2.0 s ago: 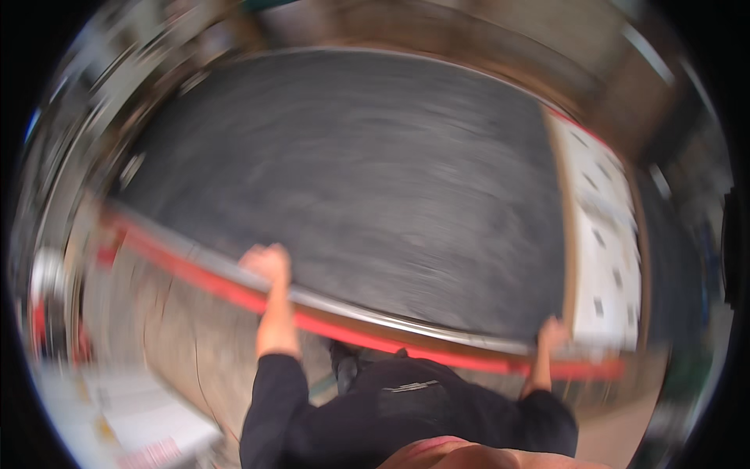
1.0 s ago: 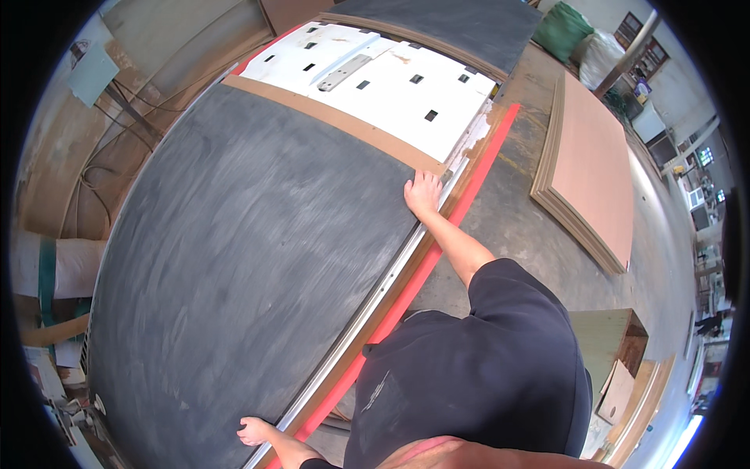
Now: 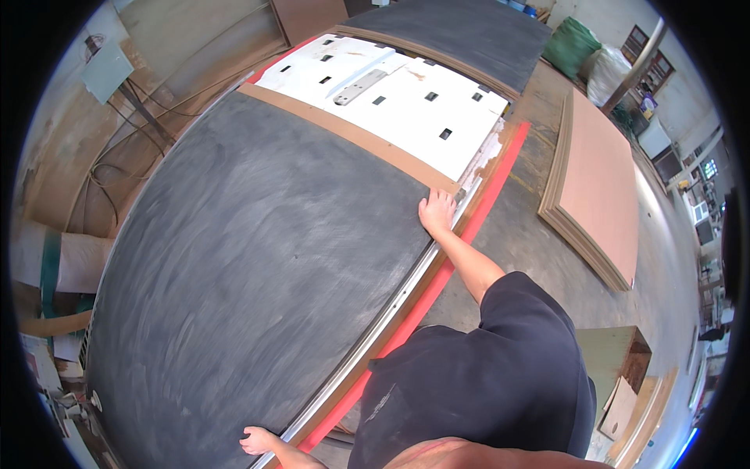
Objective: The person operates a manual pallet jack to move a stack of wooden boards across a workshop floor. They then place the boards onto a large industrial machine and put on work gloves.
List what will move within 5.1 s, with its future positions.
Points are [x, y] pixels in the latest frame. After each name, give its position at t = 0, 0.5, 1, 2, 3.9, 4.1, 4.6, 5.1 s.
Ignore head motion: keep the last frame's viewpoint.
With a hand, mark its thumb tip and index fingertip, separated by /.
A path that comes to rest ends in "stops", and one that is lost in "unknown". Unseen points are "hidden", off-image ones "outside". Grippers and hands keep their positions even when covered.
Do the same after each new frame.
large dark gray board: [258, 264] [210, 327] [204, 326] [227, 292] [181, 343] [183, 341] [189, 334] [169, 329]
left hand: [244, 432]/[240, 442] [249, 423]/[246, 431] [247, 420]/[241, 431] [240, 425]/[235, 434] [229, 413]/[225, 423] [229, 413]/[226, 422] [235, 416]/[229, 428] [233, 421]/[227, 432]
right hand: [423, 200]/[434, 190] [431, 189]/[437, 176] [433, 185]/[435, 175] [417, 196]/[423, 187] [408, 184]/[415, 174] [409, 185]/[415, 175] [421, 178]/[428, 170] [395, 176]/[410, 172]

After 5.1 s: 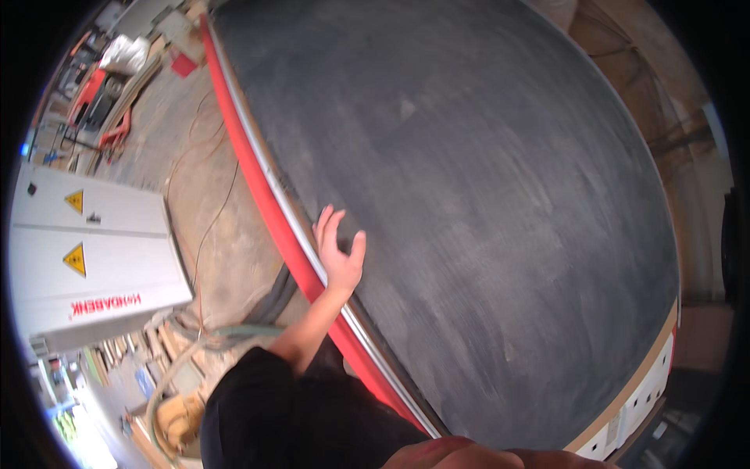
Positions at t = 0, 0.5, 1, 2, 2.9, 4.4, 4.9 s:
white and yellow work glove: hidden hidden hidden [74, 170] [74, 170] [75, 191] [67, 204]
white and yellow fingerless work glove: hidden hidden hidden [77, 172] [77, 172] [74, 188] hidden
left hand: [361, 236]/[343, 214] [353, 261]/[354, 236] [189, 283]/[190, 284] [118, 122]/[125, 114] [76, 170]/[71, 180] [74, 196]/[76, 194] [69, 206]/[71, 204]
right hand: [528, 457]/[522, 463] [551, 335]/[570, 333] [214, 251]/[216, 245] [123, 122]/[124, 121] [114, 104]/[115, 106] [67, 193]/[67, 195] [66, 202]/[66, 204]

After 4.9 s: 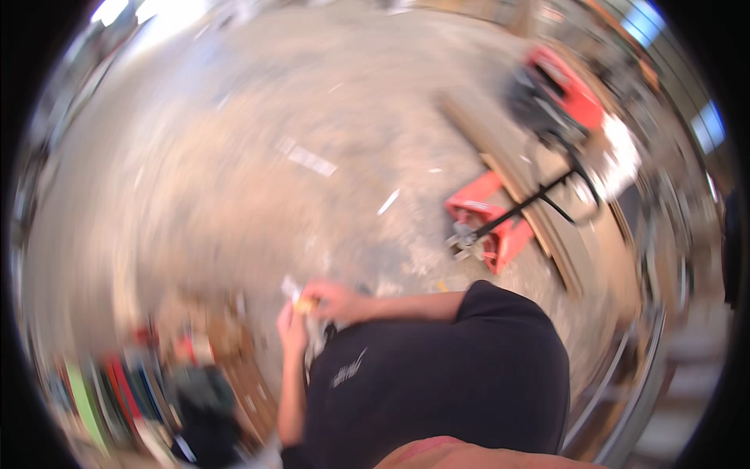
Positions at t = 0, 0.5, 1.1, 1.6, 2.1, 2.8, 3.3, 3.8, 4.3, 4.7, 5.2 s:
white and yellow work glove: [300, 300] [339, 228] [380, 197] [353, 231] [346, 190] [290, 218] hidden hidden hidden hidden hidden
white and yellow fingerless work glove: hidden hidden hidden hidden [341, 264] [325, 274] [312, 210] [309, 221] [295, 238] [302, 231] [308, 245]
left hand: [296, 300]/[306, 295] [347, 204]/[345, 217] [365, 238]/[383, 223] [341, 230]/[345, 208] [346, 183]/[351, 181] [305, 189]/[301, 180] [291, 220]/[291, 215] [296, 229]/[282, 219] [269, 245]/[261, 232] [296, 230]/[309, 241] [297, 248]/[292, 250]
right hand: [306, 306]/[302, 297] [344, 225]/[341, 215] [364, 202]/[355, 206] [335, 225]/[329, 222] [324, 246]/[334, 245] [299, 281]/[299, 278] [307, 183]/[296, 176] [313, 185]/[299, 182] [310, 207]/[303, 206] [309, 237]/[303, 227] [311, 248]/[309, 239]

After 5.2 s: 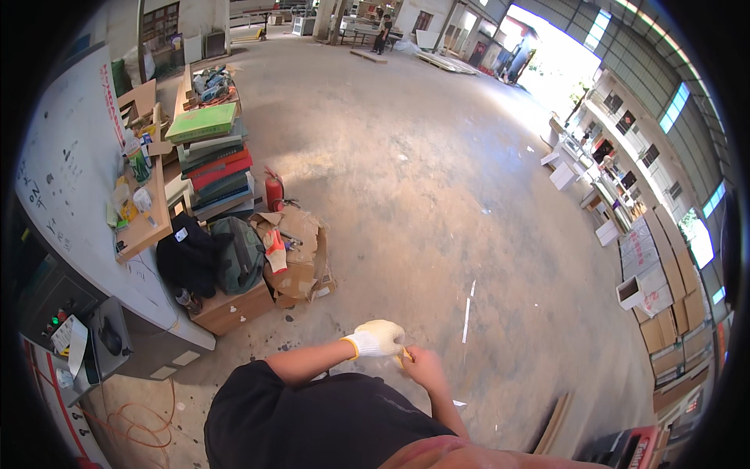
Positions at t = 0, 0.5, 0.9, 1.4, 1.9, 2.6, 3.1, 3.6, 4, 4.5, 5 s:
white and yellow fingerless work glove: [401, 355] [388, 343] [391, 333] [383, 316] [403, 318] hidden hidden hidden hidden hidden hidden
left hand: [400, 349]/[394, 344] [401, 345]/[393, 360] [394, 334]/[384, 334] [386, 339]/[378, 337] [399, 350]/[392, 348] [378, 361]/[379, 368] [315, 397]/[328, 401] [263, 468]/[273, 468] outside outside outside
right hand: [401, 359]/[406, 354] [389, 352]/[388, 339] [388, 351]/[388, 348] [390, 310]/[380, 306] [404, 294]/[389, 299] [381, 307]/[349, 306] [322, 416]/[288, 451] outside outside [100, 438]/[95, 430] unknown

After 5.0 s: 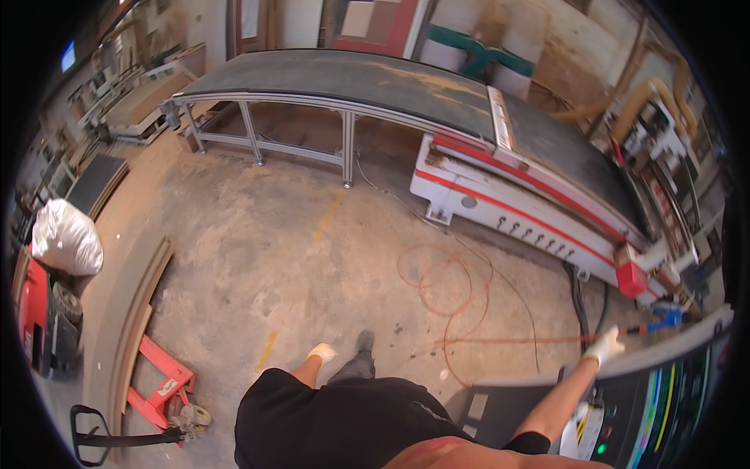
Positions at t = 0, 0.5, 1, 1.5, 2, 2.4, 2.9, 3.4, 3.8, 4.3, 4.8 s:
strip of printed labels: [582, 431] [582, 431] [582, 431] [582, 431] [582, 431] [582, 431] [582, 431] [586, 447] [547, 258] [550, 202] [571, 208]
left hand: [334, 355]/[330, 354] [337, 292]/[336, 296] [366, 259]/[362, 260] [461, 211]/[461, 217] [483, 226]/[480, 236] [452, 239]/[448, 248] [465, 256]/[460, 261] [487, 261]/[482, 264] [547, 264]/[549, 273] [555, 201]/[560, 204] [568, 208]/[570, 213]
right hand: [614, 324]/[615, 335] [645, 304]/[644, 305] [517, 225]/[516, 224] [464, 221]/[460, 223] [478, 277]/[479, 281] [474, 270]/[472, 266] [557, 407]/[559, 409] outside [553, 266]/[559, 264] [559, 207]/[572, 207] [581, 198]/[579, 199]

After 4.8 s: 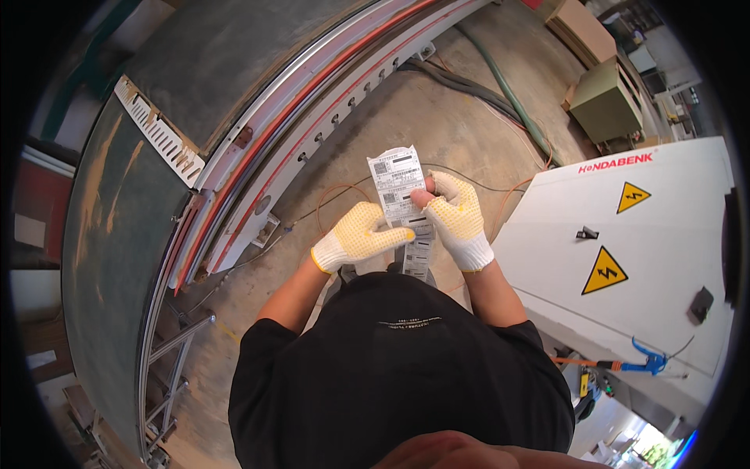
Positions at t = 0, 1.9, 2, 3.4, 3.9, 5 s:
strip of printed labels: [405, 205] outside outside outside [367, 22] [402, 221]
left hand: [406, 235]/[412, 216] outside outside outside [371, 22]/[372, 17] [382, 140]/[393, 140]
right hand: [413, 197]/[410, 195] outside outside outside [376, 27]/[370, 27] [423, 275]/[424, 263]

